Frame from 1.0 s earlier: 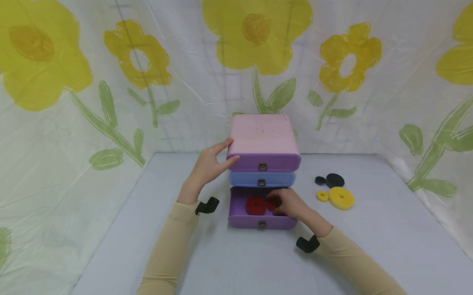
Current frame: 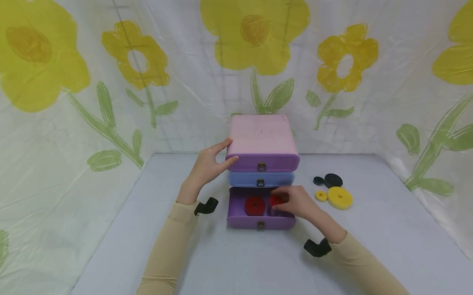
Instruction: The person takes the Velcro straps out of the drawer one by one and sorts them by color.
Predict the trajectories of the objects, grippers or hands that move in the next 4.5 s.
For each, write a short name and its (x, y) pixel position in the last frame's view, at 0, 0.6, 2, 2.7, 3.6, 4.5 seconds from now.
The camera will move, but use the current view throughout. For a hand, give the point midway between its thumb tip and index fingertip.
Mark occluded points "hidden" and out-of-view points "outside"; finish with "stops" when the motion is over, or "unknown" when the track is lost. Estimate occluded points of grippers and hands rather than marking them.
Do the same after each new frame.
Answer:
small red Velcro roll: (276, 202) (285, 200) (316, 206) (324, 214) (327, 216) (326, 217)
right hand: (269, 201) (278, 200) (309, 205) (317, 213) (319, 215) (309, 205)

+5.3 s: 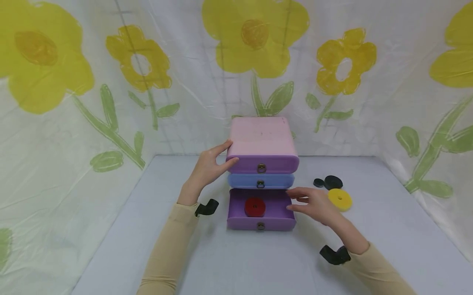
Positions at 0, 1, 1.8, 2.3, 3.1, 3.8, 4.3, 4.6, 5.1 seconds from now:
large red Velcro roll: (255, 207) (255, 207) (255, 207) (255, 206) (256, 207) (266, 203) (275, 203) (280, 202) (290, 201)
right hand: (284, 201) (261, 204) (252, 206) (251, 207) (253, 207) (262, 204) (270, 203) (276, 202) (286, 201)

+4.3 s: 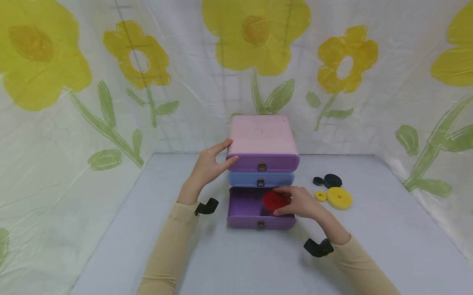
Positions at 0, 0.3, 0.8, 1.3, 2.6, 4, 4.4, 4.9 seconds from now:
large red Velcro roll: (275, 202) (281, 201) (290, 200) (304, 201) (334, 211) (350, 219) stops
right hand: (271, 202) (277, 200) (287, 200) (299, 200) (329, 211) (347, 219) stops

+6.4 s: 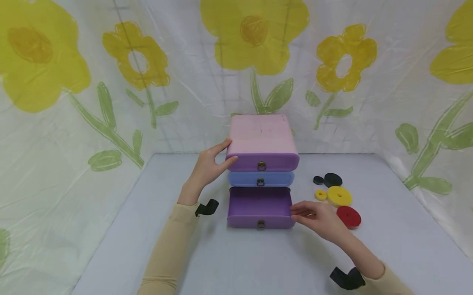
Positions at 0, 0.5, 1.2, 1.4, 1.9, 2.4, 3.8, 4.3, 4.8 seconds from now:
purple plastic drawer: (261, 212) (261, 212) (261, 212) (260, 212) (261, 210) (260, 205) (259, 194) stops
right hand: (289, 214) (272, 227) (262, 232) (261, 232) (261, 228) (259, 220) (259, 203) stops

